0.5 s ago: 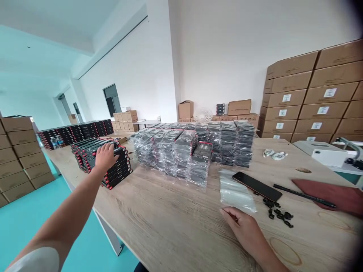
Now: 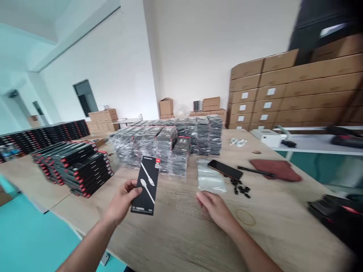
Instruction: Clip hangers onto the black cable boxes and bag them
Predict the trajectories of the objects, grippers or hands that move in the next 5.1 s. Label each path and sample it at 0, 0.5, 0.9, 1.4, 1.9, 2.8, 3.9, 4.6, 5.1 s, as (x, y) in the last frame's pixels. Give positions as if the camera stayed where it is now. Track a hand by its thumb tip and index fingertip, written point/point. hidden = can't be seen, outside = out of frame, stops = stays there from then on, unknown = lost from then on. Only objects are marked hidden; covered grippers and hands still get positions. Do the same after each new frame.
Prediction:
black cable box: (146, 185) (192, 205) (185, 207) (189, 216) (183, 209) (194, 211) (187, 216) (190, 212) (195, 211)
clear plastic bag: hidden hidden (208, 177) (207, 177) (200, 179) (199, 195) (208, 189) (206, 188) (209, 188)
left hand: (142, 188)/(143, 184) (182, 175)/(201, 181) (194, 188)/(199, 188) (197, 198)/(198, 190) (194, 185)/(196, 194) (201, 198)/(200, 199) (197, 204)/(199, 193) (200, 197)/(196, 188) (200, 195)/(202, 192)
right hand: (198, 193)/(197, 203) (190, 208)/(186, 215) (216, 177)/(218, 181) (211, 169)/(215, 175) (208, 175)/(209, 179) (206, 194)/(206, 198) (218, 189)/(217, 191) (209, 191)/(208, 194) (218, 193)/(217, 197)

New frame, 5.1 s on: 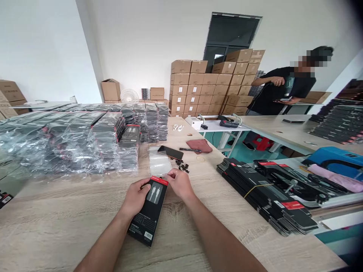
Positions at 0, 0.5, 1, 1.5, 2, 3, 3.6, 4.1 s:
black cable box: (149, 211) (147, 206) (149, 215) (152, 204) (153, 200) (157, 174) (168, 170) (168, 156)
clear plastic bag: (161, 172) (159, 169) (162, 172) (157, 165) (155, 161) (156, 160) (166, 175) (166, 163)
left hand: (152, 183)/(154, 179) (150, 180)/(151, 174) (155, 185)/(158, 180) (148, 178)/(151, 171) (146, 176)/(147, 168) (148, 189)/(147, 178) (154, 191)/(151, 180) (158, 172)/(162, 179)
right hand: (168, 175)/(167, 178) (168, 173)/(169, 177) (169, 174)/(172, 177) (168, 176)/(166, 178) (164, 170)/(163, 172) (157, 179)/(155, 172) (173, 160)/(173, 161) (185, 156)/(179, 156)

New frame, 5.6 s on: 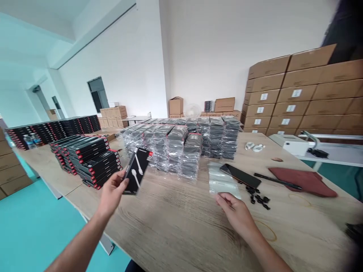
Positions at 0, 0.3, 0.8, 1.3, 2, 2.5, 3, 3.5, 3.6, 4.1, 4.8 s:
black cable box: (135, 171) (207, 206) (198, 208) (197, 221) (196, 227) (196, 226) (202, 233) (199, 230) (199, 229) (203, 222) (203, 223)
clear plastic bag: hidden hidden hidden (216, 182) (217, 186) (219, 185) (219, 181) (210, 185) (211, 188) (210, 195) (212, 193)
left hand: (128, 178)/(128, 171) (193, 202)/(193, 198) (198, 181)/(213, 195) (208, 201)/(208, 194) (208, 210)/(208, 198) (204, 204)/(208, 189) (211, 210)/(218, 193) (213, 197)/(214, 202) (213, 199)/(214, 203) (211, 196)/(212, 198) (211, 199)/(209, 202)
right hand: (215, 195)/(216, 202) (217, 198)/(211, 204) (214, 200)/(217, 214) (219, 187)/(224, 191) (216, 187)/(220, 190) (219, 175)/(223, 180) (223, 168)/(224, 173) (213, 188)/(213, 192) (215, 191)/(215, 193) (214, 201)/(215, 204) (218, 196)/(221, 195)

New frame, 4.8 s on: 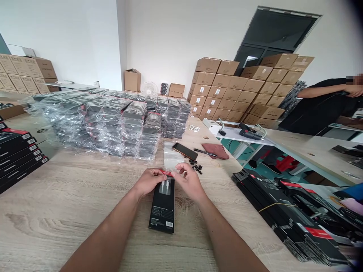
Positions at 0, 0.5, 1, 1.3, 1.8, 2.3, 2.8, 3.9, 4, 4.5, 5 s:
black cable box: (163, 202) (163, 201) (161, 212) (164, 212) (164, 205) (160, 201) (160, 196) (168, 179) (168, 179) (168, 178) (185, 166)
clear plastic bag: (170, 170) (173, 165) (175, 170) (175, 170) (174, 165) (173, 165) (172, 161) (172, 157) (170, 168) (168, 180) (183, 173)
left hand: (168, 176)/(166, 179) (166, 177)/(168, 177) (169, 187)/(166, 175) (172, 188)/(167, 177) (169, 181)/(167, 170) (166, 178)/(171, 173) (163, 173)/(167, 167) (166, 176)/(163, 170) unknown
right hand: (174, 172)/(176, 170) (188, 166)/(186, 166) (176, 171)/(176, 173) (175, 170)/(175, 174) (175, 170)/(171, 170) (179, 172)/(178, 172) (181, 175)/(179, 177) (175, 179)/(175, 170) (173, 189)/(171, 180) (173, 189)/(170, 174) (197, 160)/(194, 160)

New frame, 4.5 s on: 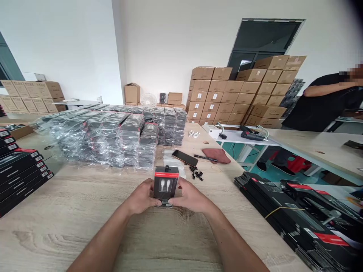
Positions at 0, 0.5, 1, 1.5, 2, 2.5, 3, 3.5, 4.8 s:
black cable box: (165, 187) (181, 173) (157, 127) (148, 126) stops
black cable box: (14, 159) (14, 159) (14, 159) (14, 159) outside (155, 195) (156, 200) (156, 215) (157, 208)
clear plastic bag: (165, 189) (179, 180) (156, 131) (148, 129) stops
clear plastic bag: hidden hidden hidden hidden hidden hidden hidden (171, 169) (164, 180)
left hand: (162, 203)/(164, 187) (170, 192)/(168, 196) (154, 138)/(154, 140) (119, 145)/(122, 152) outside (146, 189)/(147, 184) (151, 167)/(164, 174) (164, 189)/(164, 183) (165, 183)/(160, 187)
right hand: (169, 198)/(166, 182) (192, 166)/(189, 167) (187, 169)/(182, 172) (180, 176)/(178, 178) (176, 177)/(173, 178) (168, 190)/(162, 195) (168, 193)/(168, 199) (173, 169)/(176, 172) (170, 181)/(171, 185)

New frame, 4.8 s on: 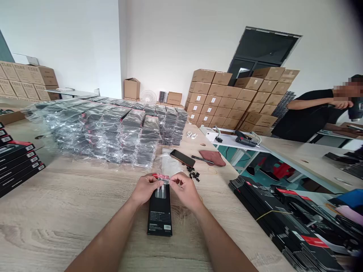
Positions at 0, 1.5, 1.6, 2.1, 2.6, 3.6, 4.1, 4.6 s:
black cable box: (160, 206) (155, 215) (156, 216) (157, 209) (159, 206) (160, 214) (161, 209) (159, 204)
clear plastic bag: (164, 178) (170, 173) (171, 173) (170, 169) (170, 168) (173, 172) (172, 169) (171, 164)
left hand: (165, 181)/(160, 185) (165, 191)/(163, 179) (165, 192)/(163, 177) (165, 186)/(164, 175) (163, 181)/(164, 175) (166, 188)/(172, 182) (165, 183)/(169, 178) (163, 179)/(165, 172)
right hand: (171, 179)/(171, 183) (174, 177)/(171, 180) (174, 178)/(170, 181) (175, 179)/(168, 178) (179, 180)/(178, 183) (177, 177)/(180, 176) (181, 176)/(182, 180) (180, 178)/(179, 181)

